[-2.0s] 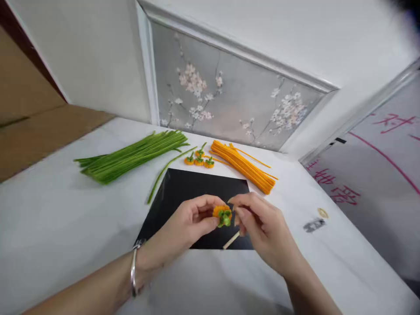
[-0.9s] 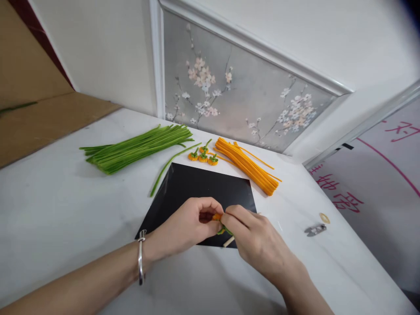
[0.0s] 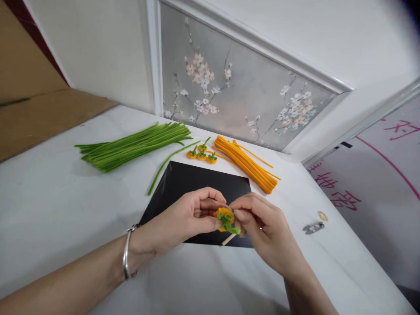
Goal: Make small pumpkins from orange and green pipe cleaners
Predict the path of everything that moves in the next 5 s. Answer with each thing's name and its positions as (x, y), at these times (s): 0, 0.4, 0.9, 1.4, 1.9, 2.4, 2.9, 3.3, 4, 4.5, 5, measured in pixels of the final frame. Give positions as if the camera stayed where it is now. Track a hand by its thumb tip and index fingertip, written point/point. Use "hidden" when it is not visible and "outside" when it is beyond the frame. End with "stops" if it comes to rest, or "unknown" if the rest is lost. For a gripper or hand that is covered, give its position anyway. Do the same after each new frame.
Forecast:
small orange pipe-cleaner pumpkin with green stem: (225, 219) (223, 218) (224, 214) (219, 214) (219, 210) (221, 212) (221, 213) (226, 214) (227, 225) (222, 207) (221, 203)
left hand: (227, 225)/(227, 209) (228, 230)/(231, 215) (226, 216)/(232, 216) (225, 218)/(227, 216) (226, 216)/(229, 211) (226, 214)/(231, 210) (228, 217)/(235, 207) (227, 214)/(235, 202) (231, 223)/(243, 214) (224, 203)/(227, 201) (223, 203)/(226, 198)
right hand: (239, 211)/(230, 215) (235, 216)/(226, 225) (238, 213)/(234, 222) (234, 216)/(226, 220) (233, 213)/(227, 217) (233, 212)/(228, 218) (234, 216)/(231, 226) (243, 209)/(233, 210) (243, 218)/(229, 227) (234, 210)/(238, 210) (224, 209)/(230, 203)

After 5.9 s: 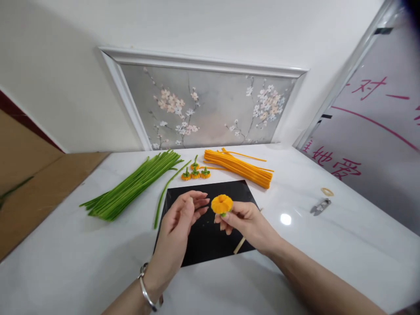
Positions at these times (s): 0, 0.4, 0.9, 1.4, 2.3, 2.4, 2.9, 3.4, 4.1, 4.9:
small orange pipe-cleaner pumpkin with green stem: (222, 206) (231, 197) (217, 201) (210, 207) (212, 207) (213, 206) (215, 214) (218, 217) stops
left hand: (193, 200)/(204, 198) (210, 215)/(213, 200) (210, 214)/(212, 191) (209, 214)/(212, 201) (209, 206)/(212, 199) (207, 205)/(206, 191) (213, 211)/(216, 205) (212, 216)/(218, 208) (214, 215)/(217, 212) (214, 213)/(217, 209)
right hand: (219, 214)/(217, 223) (229, 208)/(225, 215) (224, 209)/(220, 221) (217, 215)/(214, 226) (230, 212)/(226, 218) (231, 211)/(227, 217) (227, 210)/(224, 215) (220, 213)/(223, 220) (216, 220)/(220, 215) (224, 209)/(229, 214)

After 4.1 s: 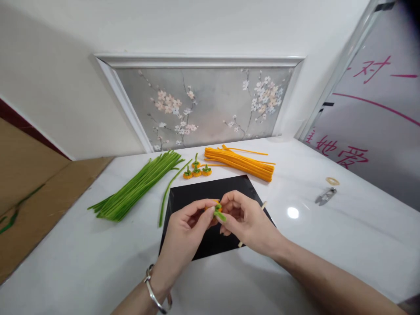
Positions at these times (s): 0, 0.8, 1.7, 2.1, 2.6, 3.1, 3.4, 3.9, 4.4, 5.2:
small orange pipe-cleaner pumpkin with green stem: (218, 211) (218, 211) (217, 209) (217, 210) (217, 209) (217, 211) (215, 211) (209, 209) (211, 199) (211, 201)
left hand: (214, 209)/(218, 206) (214, 207)/(217, 203) (216, 210)/(216, 200) (215, 214)/(216, 203) (215, 209)/(214, 203) (209, 201)/(217, 199) (223, 215)/(218, 199) (216, 213)/(217, 198) (196, 193)/(209, 200) (209, 207)/(213, 195)
right hand: (217, 214)/(220, 209) (224, 203)/(229, 208) (221, 209)/(226, 206) (222, 205)/(229, 217) (221, 215)/(223, 212) (229, 199)/(228, 196) (231, 203)/(223, 197) (232, 202)/(220, 193) (223, 210)/(219, 213) (220, 216)/(220, 220)

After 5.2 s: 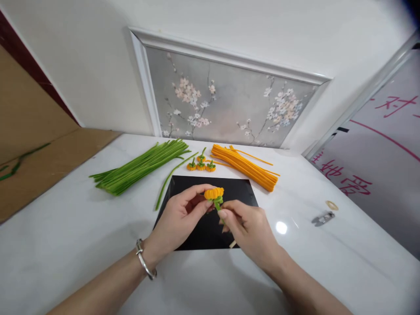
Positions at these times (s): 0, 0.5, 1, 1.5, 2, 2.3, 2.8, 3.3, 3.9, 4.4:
small orange pipe-cleaner pumpkin with green stem: (215, 195) (220, 202) (220, 205) (216, 199) (220, 203) (218, 206) (219, 207) (212, 206) (211, 193) (209, 195)
left hand: (211, 200)/(217, 190) (217, 208)/(222, 203) (216, 212)/(220, 207) (216, 200)/(221, 199) (222, 205)/(226, 207) (222, 213)/(223, 196) (223, 209)/(220, 195) (212, 212)/(218, 208) (212, 205)/(209, 184) (215, 203)/(217, 200)
right hand: (221, 212)/(219, 215) (234, 206)/(225, 207) (231, 210)/(225, 215) (243, 199)/(237, 191) (229, 207)/(226, 207) (228, 211)/(227, 214) (231, 200)/(232, 204) (228, 212)/(220, 214) (216, 208)/(216, 213) (210, 210)/(210, 215)

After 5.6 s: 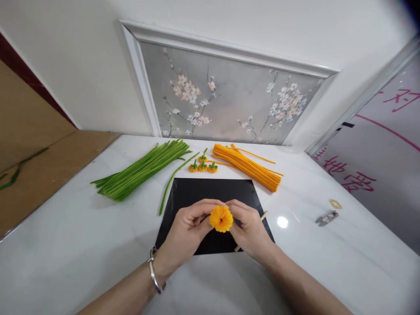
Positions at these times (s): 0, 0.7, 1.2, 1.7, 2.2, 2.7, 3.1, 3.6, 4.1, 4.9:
small orange pipe-cleaner pumpkin with green stem: (221, 219) (219, 216) (219, 210) (223, 211) (221, 208) (222, 208) (222, 209) (223, 209) (225, 207) (226, 209)
left hand: (221, 215)/(228, 215) (216, 214)/(224, 212) (218, 212)/(225, 208) (223, 213)/(235, 214) (217, 210)/(223, 197) (218, 216)/(227, 201) (220, 213)/(227, 200) (219, 210)/(230, 198) (225, 218)/(226, 202) (222, 213)/(225, 206)
right hand: (226, 215)/(220, 222) (219, 223)/(216, 206) (226, 219)/(222, 199) (225, 219)/(223, 197) (236, 209)/(230, 203) (233, 211)/(225, 206) (231, 211)/(224, 208) (225, 208)/(224, 207) (228, 201)/(229, 207) (229, 214)/(226, 204)

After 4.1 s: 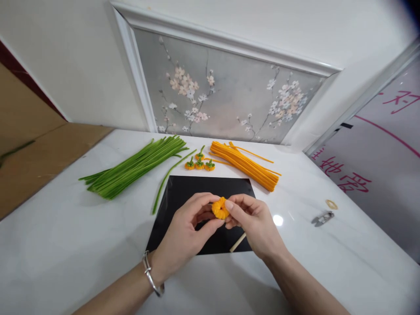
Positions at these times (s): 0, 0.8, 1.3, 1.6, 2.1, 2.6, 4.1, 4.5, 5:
left hand: (220, 219)/(222, 202) (218, 214)/(221, 206) (219, 212)/(223, 206) (222, 218)/(225, 203) (219, 212)/(220, 203) (217, 208)/(217, 207) (219, 207)/(219, 208) (218, 207)/(220, 202) (222, 211)/(224, 206)
right hand: (225, 202)/(225, 207) (225, 215)/(222, 205) (225, 208)/(226, 206) (225, 207)/(227, 205) (226, 207)/(227, 203) (228, 203)/(225, 203) (225, 207)/(225, 204) stops

